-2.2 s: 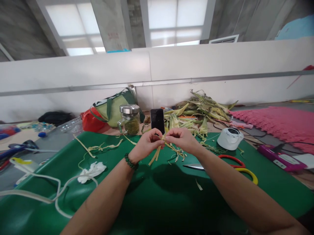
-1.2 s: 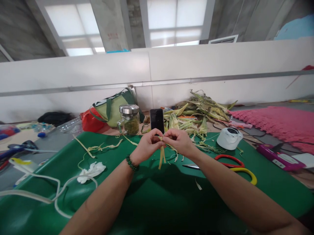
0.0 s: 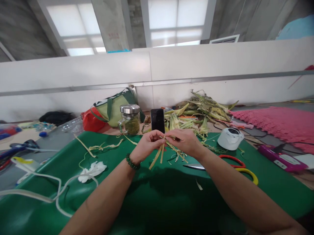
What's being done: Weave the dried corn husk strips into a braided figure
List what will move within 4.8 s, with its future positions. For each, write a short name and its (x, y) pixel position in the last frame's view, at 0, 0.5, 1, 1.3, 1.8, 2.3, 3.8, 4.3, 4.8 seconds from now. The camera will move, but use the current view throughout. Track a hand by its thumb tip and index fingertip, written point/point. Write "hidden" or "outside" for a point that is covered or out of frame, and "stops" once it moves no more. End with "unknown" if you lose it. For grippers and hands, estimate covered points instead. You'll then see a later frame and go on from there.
left hand: (169, 141)/(165, 138) (169, 141)/(165, 139) (167, 139)/(162, 137) (169, 141)/(164, 138) (170, 145)/(164, 138) (171, 149)/(166, 144) (167, 147)/(165, 141) (170, 151)/(168, 153) (169, 140)/(169, 136)
right hand: (167, 137)/(163, 138) (167, 139)/(166, 139) (167, 136)/(163, 133) (167, 138)/(168, 131) (166, 141)/(170, 143) (168, 145)/(172, 148) (165, 142)/(163, 140) (161, 144)/(159, 148) (166, 137)/(166, 136)

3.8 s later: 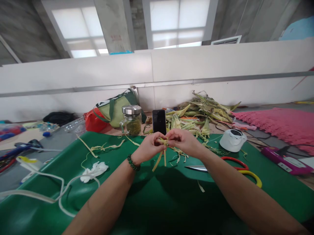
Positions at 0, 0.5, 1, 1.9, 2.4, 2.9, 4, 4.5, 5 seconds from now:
left hand: (168, 148)/(167, 141) (171, 152)/(170, 153) (170, 141)/(170, 137) (168, 137)/(169, 137) (166, 135)/(167, 134) (166, 136)/(165, 136) (168, 139)/(169, 139) (170, 142)/(170, 149) (168, 143)/(168, 145)
right hand: (167, 143)/(165, 141) (163, 145)/(161, 149) (167, 138)/(168, 137) (166, 140)/(167, 137) (171, 140)/(174, 141) (165, 145)/(164, 147) (167, 143)/(170, 144) (169, 146)/(169, 147) (167, 141)/(167, 142)

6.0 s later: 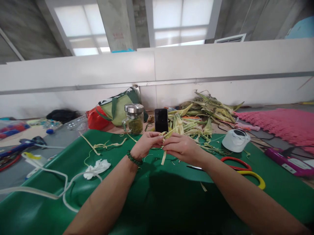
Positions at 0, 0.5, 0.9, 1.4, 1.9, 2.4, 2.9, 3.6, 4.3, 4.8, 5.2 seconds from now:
left hand: (168, 138)/(165, 139) (168, 136)/(167, 137) (170, 137)/(169, 137) (170, 136)/(168, 137) (169, 134)/(167, 134) (167, 133)/(165, 133) (171, 137)/(171, 134) (168, 135)/(167, 134) stops
right hand: (166, 149)/(163, 153) (168, 144)/(172, 144) (170, 134)/(174, 142) (170, 136)/(173, 141) (158, 144)/(161, 151) (168, 138)/(173, 144) (169, 131)/(172, 138) (169, 139)/(171, 142) (171, 145)/(175, 148) (173, 148)/(167, 146) (170, 149)/(164, 146)

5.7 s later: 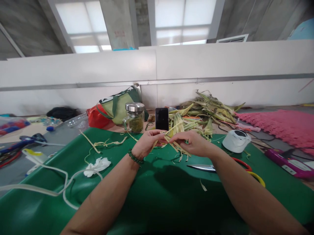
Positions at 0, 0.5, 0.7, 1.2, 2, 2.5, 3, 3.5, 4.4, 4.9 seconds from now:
right hand: (178, 142)/(170, 145) (168, 134)/(172, 139) (169, 134)/(172, 139) (170, 133)/(174, 141) (171, 136)/(173, 144) (171, 139)/(170, 142) (172, 135)/(176, 139) (183, 125)/(184, 127) (178, 127)/(181, 129) (174, 131)/(176, 136)

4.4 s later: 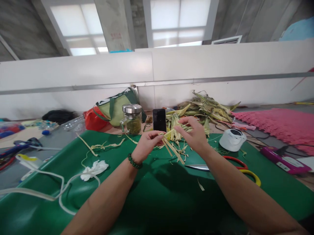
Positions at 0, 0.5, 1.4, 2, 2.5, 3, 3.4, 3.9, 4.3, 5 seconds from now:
bunch of dried corn husk strips: (164, 137) (164, 135) (166, 138) (166, 141) stops
left hand: (167, 136)/(168, 134) (167, 134)/(166, 133) (163, 145)/(172, 140) (165, 146)/(174, 144) (170, 141)/(172, 144) (170, 138)/(169, 141) (176, 146)/(170, 152) (173, 142)/(172, 145) (172, 139)/(173, 142) (171, 137)/(172, 143)
right hand: (175, 128)/(178, 130) (171, 132)/(174, 137) (170, 138)/(168, 140) (172, 137)/(170, 139) (171, 134)/(171, 136) (178, 121)/(176, 124) (164, 141)/(166, 144) (168, 138)/(165, 140) (168, 134)/(171, 140) (170, 129)/(174, 136)

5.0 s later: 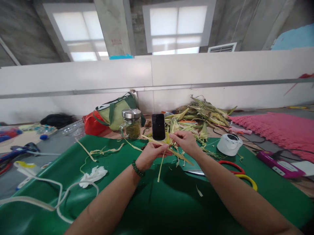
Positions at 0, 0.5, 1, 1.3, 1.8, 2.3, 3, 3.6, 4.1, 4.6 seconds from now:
bunch of dried corn husk strips: (165, 148) (165, 147) (164, 144) (163, 143) (163, 143) (163, 141) (158, 140) (162, 142) stops
left hand: (170, 143)/(171, 148) (170, 144)/(170, 146) (159, 133)/(169, 145) (159, 137)/(167, 143) (162, 134)/(167, 144) (169, 145)/(170, 139) (162, 136)/(165, 137) (167, 140)/(170, 138) (168, 141)/(171, 139) (168, 144)/(171, 137)
right hand: (169, 135)/(173, 142) (174, 130)/(176, 136) (180, 128)/(178, 129) (169, 145)/(166, 146) (165, 145)/(163, 147) (166, 140)/(163, 139) (167, 143)/(166, 143) (166, 143)/(165, 147) stops

